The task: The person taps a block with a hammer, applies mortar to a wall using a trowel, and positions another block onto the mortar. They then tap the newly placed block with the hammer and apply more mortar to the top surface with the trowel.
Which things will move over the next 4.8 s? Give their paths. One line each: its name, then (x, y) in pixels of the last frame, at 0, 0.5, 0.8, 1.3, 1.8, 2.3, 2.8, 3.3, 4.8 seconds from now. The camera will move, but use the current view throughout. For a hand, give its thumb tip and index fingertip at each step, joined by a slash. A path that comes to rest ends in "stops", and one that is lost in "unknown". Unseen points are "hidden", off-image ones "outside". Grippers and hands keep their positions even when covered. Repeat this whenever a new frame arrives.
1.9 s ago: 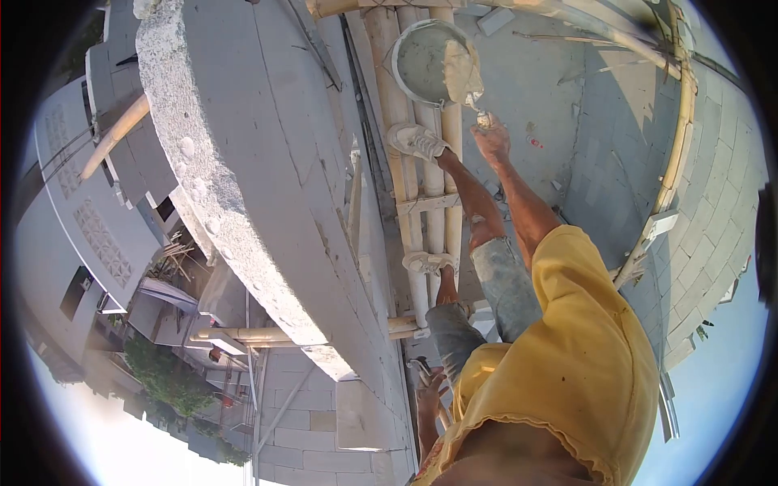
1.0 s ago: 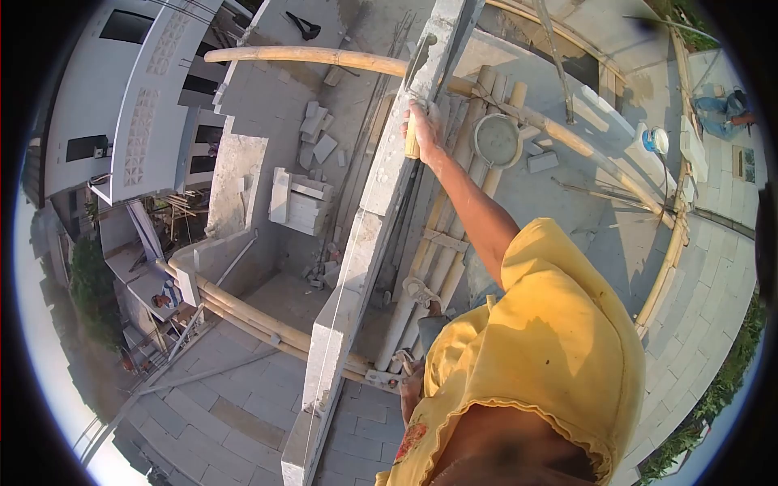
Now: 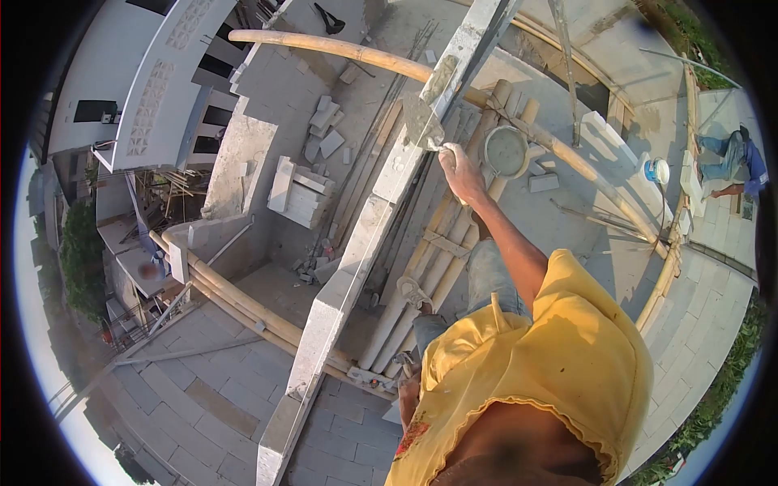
steel trowel with wooden handle: (428, 130) (492, 64) (463, 109) (423, 143) (473, 199) (462, 109) (414, 238) (525, 164) (455, 172)
claw hammer with wooden handle: (407, 366) (438, 326) (426, 333) (400, 387) (395, 362) (411, 346) (399, 341) (408, 335) (409, 328)
left hand: (421, 370)/(421, 368) (449, 331)/(446, 333) (437, 339)/(435, 337) (412, 396)/(408, 391) (407, 370)/(406, 367) (425, 350)/(422, 345) (409, 347)/(407, 346) (420, 339)/(415, 339) (420, 337)/(416, 332)
right hand: (441, 155)/(448, 147) (510, 78)/(512, 70) (479, 127)/(479, 123) (438, 169)/(445, 162) (483, 230)/(487, 219) (482, 126)/(490, 124) (436, 248)/(444, 254) (527, 185)/(532, 181) (485, 191)/(491, 182)

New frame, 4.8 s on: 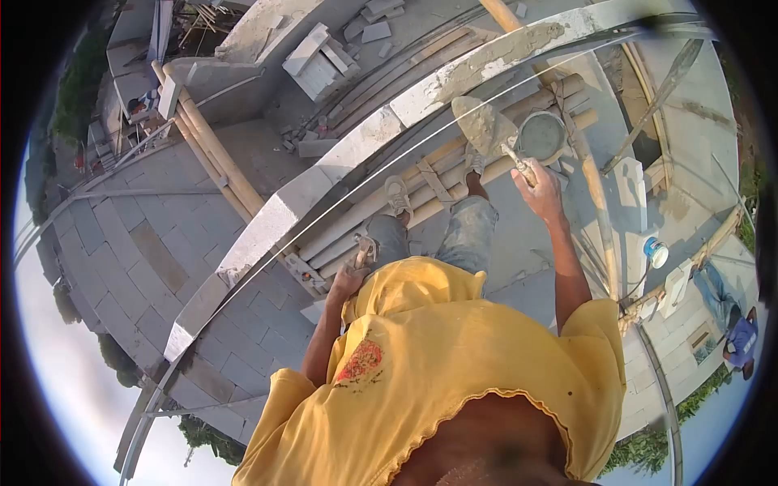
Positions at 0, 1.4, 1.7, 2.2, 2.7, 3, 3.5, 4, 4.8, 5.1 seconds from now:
steel trowel with wooden handle: (494, 134) (466, 78) (425, 106) (372, 184) (436, 139) (358, 200) (442, 139) (443, 161) (452, 163) (419, 189)
claw hammer with wooden handle: (362, 255) (348, 298) (348, 296) (342, 282) (339, 293) (345, 280) (326, 293) (339, 286) (329, 294) (343, 278)
left hand: (369, 270)/(368, 262) (359, 304)/(357, 301) (358, 302)/(358, 298) (351, 296)/(352, 291) (344, 312)/(347, 308) (351, 306)/(354, 302) (332, 310)/(335, 307) (338, 305)/(342, 301) (335, 304)/(334, 297) (348, 291)/(349, 285)
right hand: (514, 172)/(523, 166) (466, 98)/(457, 91) (459, 132)/(463, 116) (376, 213)/(391, 207) (438, 161)/(441, 168) (372, 225)/(387, 214) (441, 169)/(458, 165) (446, 190)/(457, 186) (456, 190)/(466, 182) (429, 222)/(442, 220)

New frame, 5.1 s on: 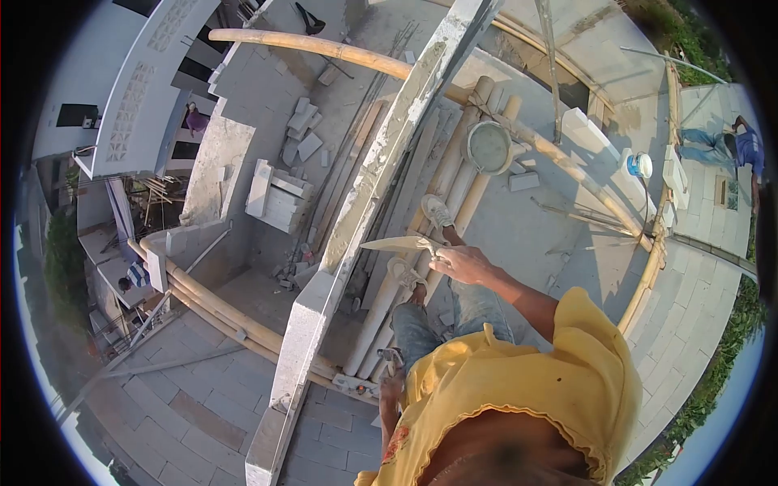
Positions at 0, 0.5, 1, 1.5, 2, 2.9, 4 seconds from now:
steel trowel with wooden handle: (411, 245) (458, 93) (451, 117) (449, 160) (361, 285) (511, 162) (494, 150)
claw hammer with wooden handle: (390, 363) (405, 361) (390, 354) (391, 380) (392, 358) (402, 326) (404, 302)
left hand: (401, 372)/(399, 367) (416, 365)/(414, 363) (403, 362)/(402, 355) (403, 386)/(399, 384) (403, 364)/(401, 358) (414, 330)/(410, 326) (413, 305)/(410, 308)
right hand: (435, 266)/(445, 260) (469, 98)/(473, 116) (459, 110)/(466, 130) (466, 176)/(464, 188) (374, 281)/(384, 293) (519, 174)/(518, 173) (498, 165)/(500, 173)

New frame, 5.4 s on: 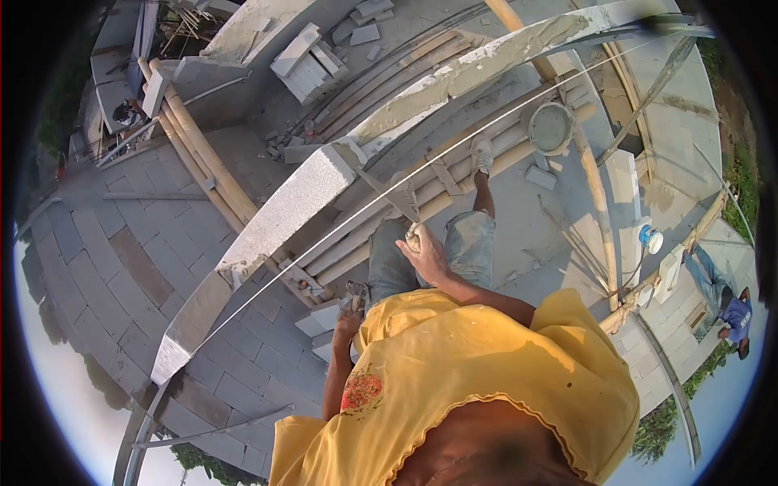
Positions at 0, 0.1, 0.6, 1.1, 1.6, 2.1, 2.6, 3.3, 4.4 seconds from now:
steel trowel with wooden handle: (391, 199) (420, 202) (382, 203) (374, 182) (384, 188) (579, 152) (564, 131) (557, 143) (405, 186)
claw hammer with wooden handle: (356, 299) (356, 292) (372, 282) (367, 294) (371, 288) (395, 253) (412, 231) (412, 235) (350, 279)
left hand: (362, 310)/(360, 301) (363, 301)/(362, 293) (384, 293)/(385, 286) (379, 303)/(378, 298) (380, 296)/(380, 292) (404, 264)/(401, 258) (420, 239)/(417, 236) (422, 247)/(420, 242) (360, 295)/(358, 289)
right hand: (398, 244)/(413, 229) (416, 244)/(432, 230) (383, 261)/(399, 240) (380, 239)/(391, 225) (393, 245)/(404, 228) (570, 178)/(577, 174) (560, 140)/(562, 141) (554, 172)/(557, 175) (397, 226)/(415, 210)

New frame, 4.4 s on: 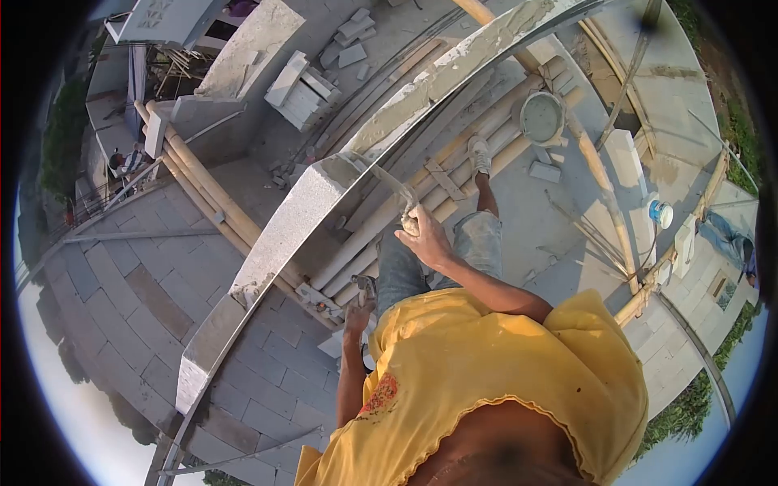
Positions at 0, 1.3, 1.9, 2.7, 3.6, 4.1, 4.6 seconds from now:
steel trowel with wooden handle: (399, 192) (502, 162) (564, 111) hidden hidden hidden hidden
claw hammer with wooden handle: (362, 293) (377, 300) (426, 255) (342, 326) (290, 359) (273, 373) (272, 358)
left hand: (374, 307)/(371, 302) (390, 310)/(386, 303) (435, 266)/(432, 260) (350, 342)/(327, 325) (403, 396)/(410, 384) (405, 377)/(416, 364) (379, 391)/(388, 376)
right hand: (397, 232)/(413, 214) (509, 198)/(519, 188) (574, 173)/(576, 165) (393, 308)/(374, 303) (296, 367)/(295, 359) (281, 379)/(282, 375) (280, 361)/(281, 355)

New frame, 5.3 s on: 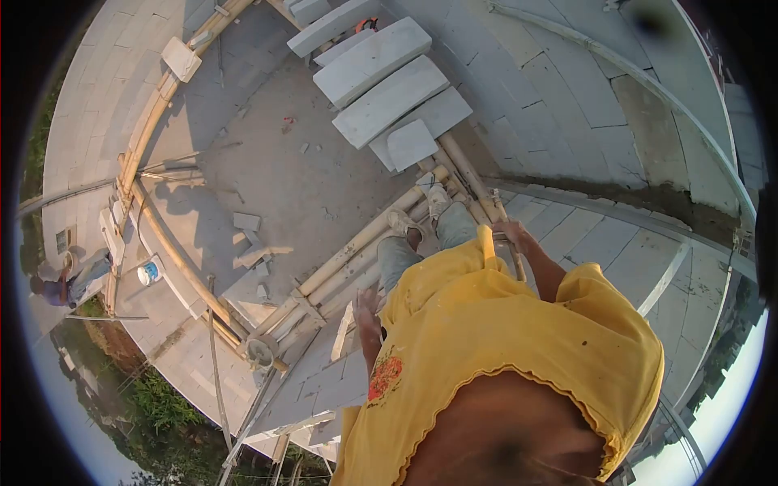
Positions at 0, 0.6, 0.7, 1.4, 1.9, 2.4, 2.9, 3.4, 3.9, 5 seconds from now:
claw hammer with wooden handle: (507, 228) (494, 155) (492, 140) (455, 75) (449, 62) (434, 51) (403, 75) (405, 89) (395, 155) (345, 331)
long white concrete block: (390, 101) (390, 101) (390, 101) (390, 101) (392, 98) (394, 96) (380, 92) (381, 114) (397, 199) (370, 339)
left hand: (359, 293)/(359, 289) (317, 285)/(323, 282) (312, 264)/(318, 261) (334, 137)/(340, 142) (339, 122)/(352, 130) (363, 98)/(346, 88) (368, 103)/(367, 83) (374, 125)/(368, 111) (420, 234)/(388, 224) (407, 351)/(386, 365)
right hand: (494, 226)/(492, 223) (481, 153)/(482, 148) (481, 139)/(482, 135) (446, 67)/(452, 67) (439, 61)/(443, 60) (425, 48)/(430, 48) (408, 77)/(404, 70) (406, 88)/(400, 84) (399, 151)/(389, 154) (338, 323)/(339, 335)

